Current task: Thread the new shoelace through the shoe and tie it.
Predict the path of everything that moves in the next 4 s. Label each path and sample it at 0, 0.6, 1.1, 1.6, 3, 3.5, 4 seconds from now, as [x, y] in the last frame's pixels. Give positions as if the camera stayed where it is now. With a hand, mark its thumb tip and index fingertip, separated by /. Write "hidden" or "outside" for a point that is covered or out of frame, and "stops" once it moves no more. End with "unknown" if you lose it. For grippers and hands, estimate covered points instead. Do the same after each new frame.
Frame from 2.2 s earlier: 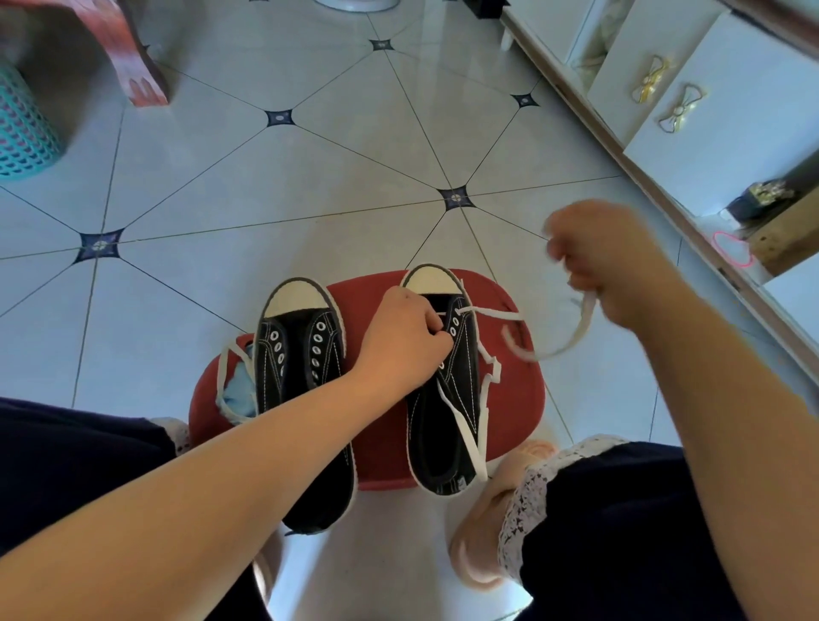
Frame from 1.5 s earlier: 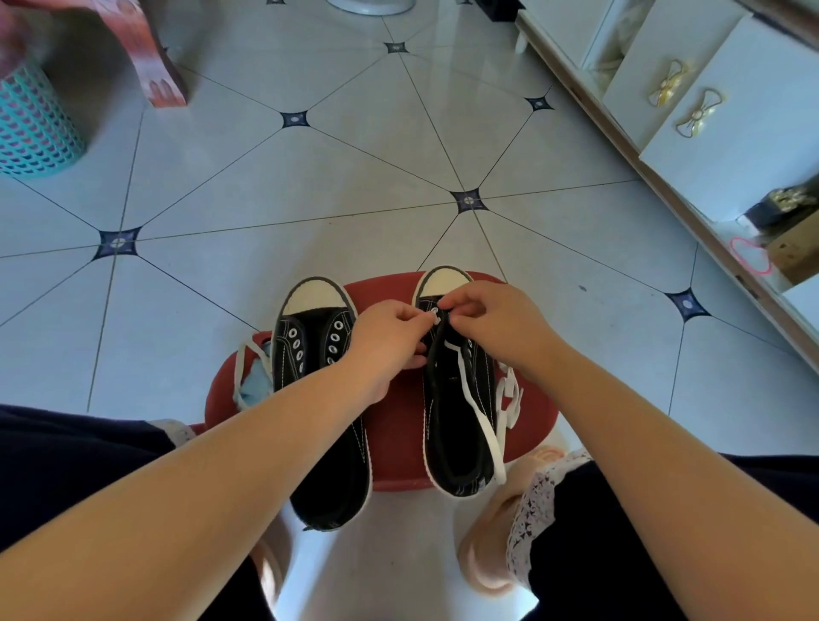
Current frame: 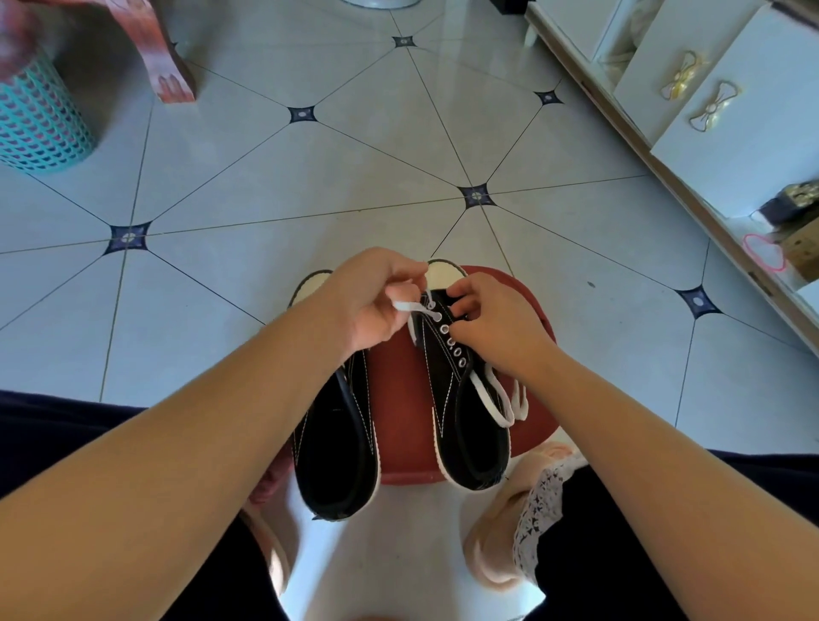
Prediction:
white shoelace: [454, 346] [471, 310] [455, 288] [408, 278] [488, 294] [491, 298] [485, 292]
left hand: [424, 277]/[421, 273] [449, 304]/[444, 277] [405, 206]/[415, 220] [426, 202]/[428, 201] [445, 316]/[452, 314] [464, 319]/[465, 305] [459, 314]/[454, 312]
right hand: [450, 324]/[444, 289] [463, 241]/[455, 249] [455, 245]/[445, 245] [436, 302]/[428, 280] [475, 307]/[471, 299] [468, 310]/[471, 303] [465, 305]/[463, 318]

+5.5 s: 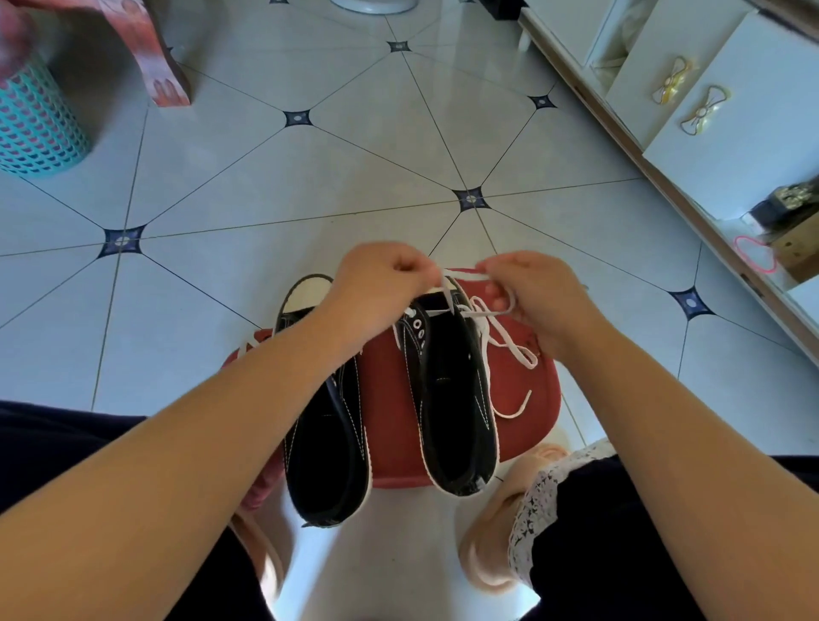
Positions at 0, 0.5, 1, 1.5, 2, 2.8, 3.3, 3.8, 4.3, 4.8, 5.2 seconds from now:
white shoelace: [480, 310] [460, 310] [400, 302] [447, 304] [401, 311] [426, 325] [457, 309] [428, 310] [410, 317] stops
left hand: [438, 266]/[453, 278] [431, 276]/[439, 282] [369, 180]/[351, 182] [446, 306]/[437, 319] [426, 262]/[421, 271] [406, 313]/[412, 317] [438, 296]/[435, 297] [416, 291]/[406, 307] [402, 306]/[401, 308] [405, 312]/[406, 314] [410, 313]/[409, 314]
right hand: [483, 268]/[472, 270] [460, 295]/[456, 281] [471, 318]/[469, 292] [465, 315]/[463, 294] [469, 312]/[471, 290] [472, 363]/[479, 352] [500, 254]/[500, 242] [442, 245]/[457, 233] [447, 312]/[419, 290] [431, 299]/[414, 291] [430, 321]/[409, 280]

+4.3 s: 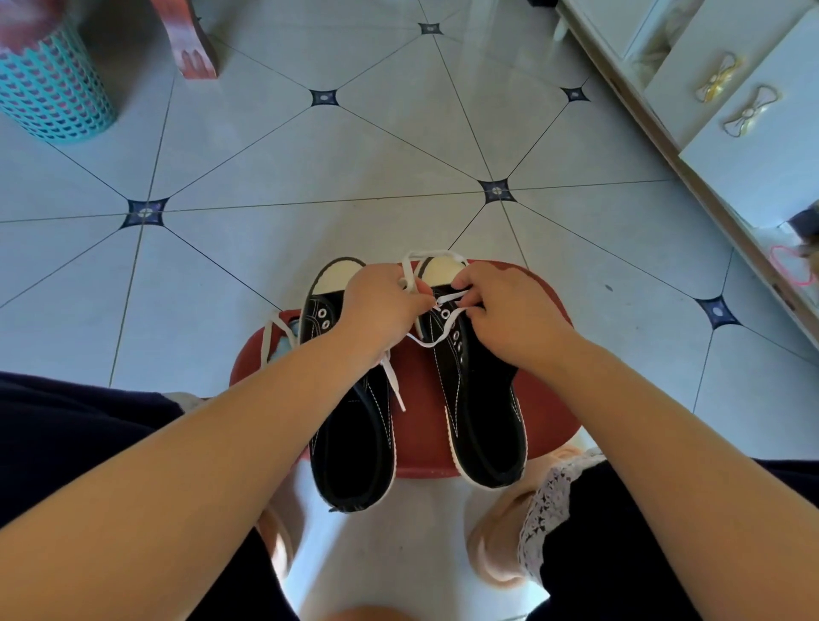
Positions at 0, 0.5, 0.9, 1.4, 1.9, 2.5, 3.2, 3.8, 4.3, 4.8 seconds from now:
white shoelace: [442, 307] [441, 305] [440, 309] [476, 298] [488, 311] [496, 298] [485, 305] [491, 303] [487, 302] [474, 298]
left hand: [435, 295]/[435, 297] [437, 301]/[439, 304] [442, 303]/[442, 304] [456, 295]/[432, 277] [456, 296]/[438, 285] [456, 293]/[437, 284] [440, 289]/[437, 278] [456, 307]/[466, 309] [470, 312]/[473, 307] [476, 312]/[474, 311]
right hand: [480, 304]/[451, 280] [465, 290]/[446, 281] [461, 313]/[442, 269] [506, 255]/[507, 230] [543, 269]/[522, 267] [541, 223]/[535, 236] [515, 286]/[506, 266] [511, 309]/[498, 277] [502, 316]/[486, 293] [482, 310]/[476, 279]

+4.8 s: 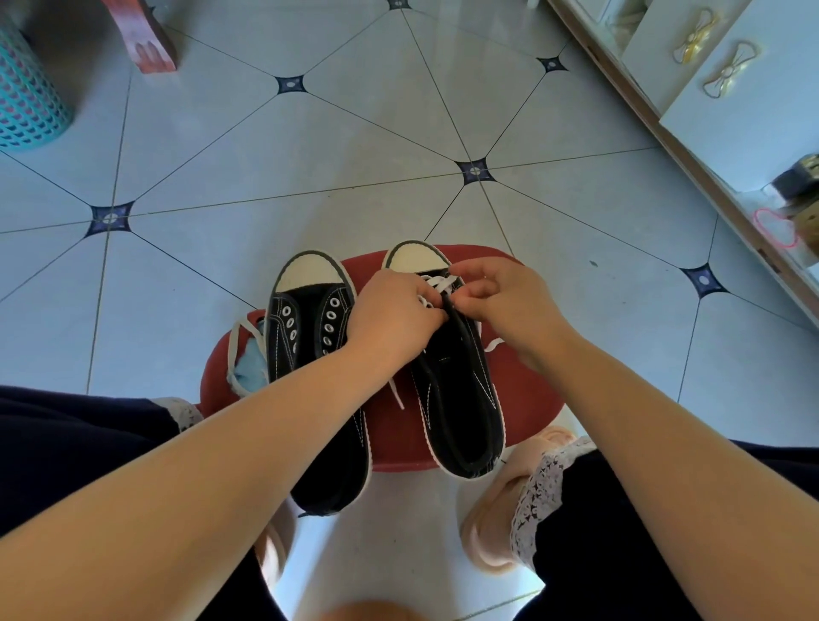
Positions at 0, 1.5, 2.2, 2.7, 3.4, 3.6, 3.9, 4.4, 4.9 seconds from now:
white shoelace: [445, 287] [447, 286] [449, 291] [395, 302] [421, 290] [423, 290] [420, 292] [425, 289] [436, 292]
left hand: [448, 302]/[447, 300] [436, 306]/[441, 274] [443, 293]/[435, 269] [362, 265]/[383, 236] [422, 286]/[432, 275] [411, 279]/[418, 281] [402, 296]/[403, 306] [412, 300]/[414, 312] [424, 306]/[431, 286]
right hand: [453, 299]/[446, 266] [443, 300]/[472, 304] [461, 253]/[471, 284] [409, 287]/[427, 271] [425, 289]/[426, 284] [431, 286]/[433, 290] [435, 292]/[433, 294] [428, 307]/[423, 302] [456, 275]/[450, 291]

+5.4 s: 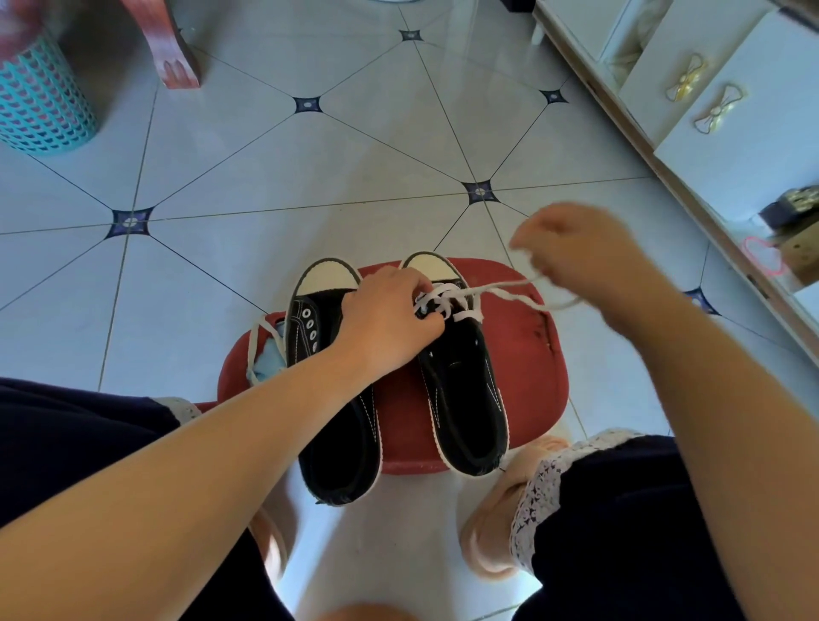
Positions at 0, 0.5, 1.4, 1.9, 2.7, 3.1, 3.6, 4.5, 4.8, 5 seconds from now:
white shoelace: [476, 296] [437, 302] [481, 307] [480, 296] [495, 326] [511, 320] [518, 327] [457, 315] [452, 320] [449, 319]
left hand: [442, 312]/[434, 287] [439, 336]/[432, 289] [443, 322]/[432, 278] [440, 324]/[426, 276] [454, 330]/[475, 334] [509, 407]/[518, 422] [508, 481]/[536, 502] [449, 288]/[441, 255] [447, 293]/[432, 266] [444, 298]/[431, 271]
right hand: [517, 230]/[512, 243] [442, 305]/[448, 320] [516, 292]/[530, 304] [477, 254]/[486, 278] [496, 279]/[498, 271] [572, 177]/[548, 146] [584, 131]/[559, 133] [442, 271]/[423, 263] [437, 281]/[419, 277] [440, 285]/[429, 273]

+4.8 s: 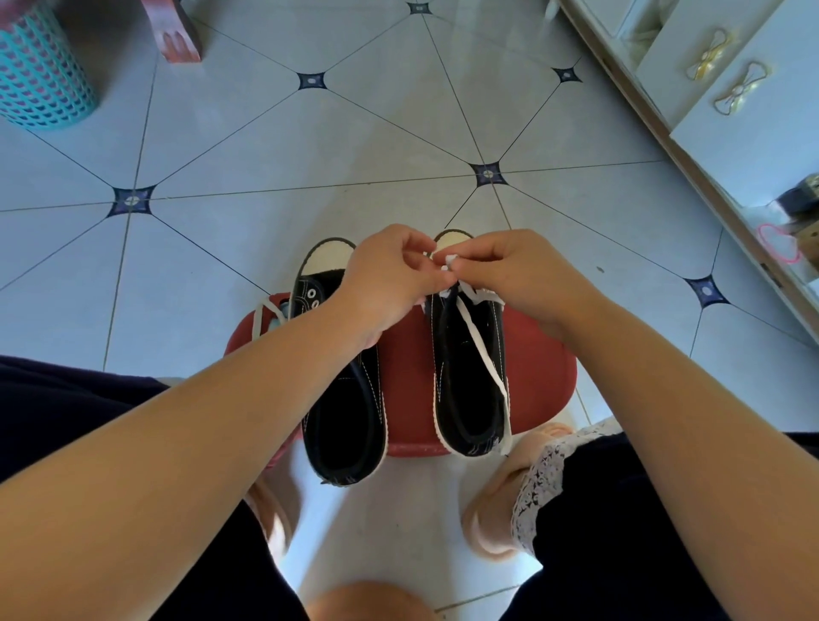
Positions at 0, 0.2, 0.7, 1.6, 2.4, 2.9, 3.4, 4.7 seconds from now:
white shoelace: [461, 301] [458, 300] [450, 289] [460, 292] [462, 285] [461, 286] [480, 291] [461, 307]
left hand: [457, 273]/[441, 245] [454, 279]/[440, 250] [435, 286]/[431, 279] [454, 303]/[449, 297] [450, 291]/[450, 297] [475, 289]/[444, 285] [447, 299]/[437, 277] [440, 290]/[447, 265]
right hand: [446, 260]/[428, 257] [449, 265]/[439, 253] [426, 313]/[449, 288] [470, 298]/[460, 270] [461, 299]/[450, 242] [468, 291]/[459, 239] [684, 137]/[704, 72] [471, 367]/[505, 384]

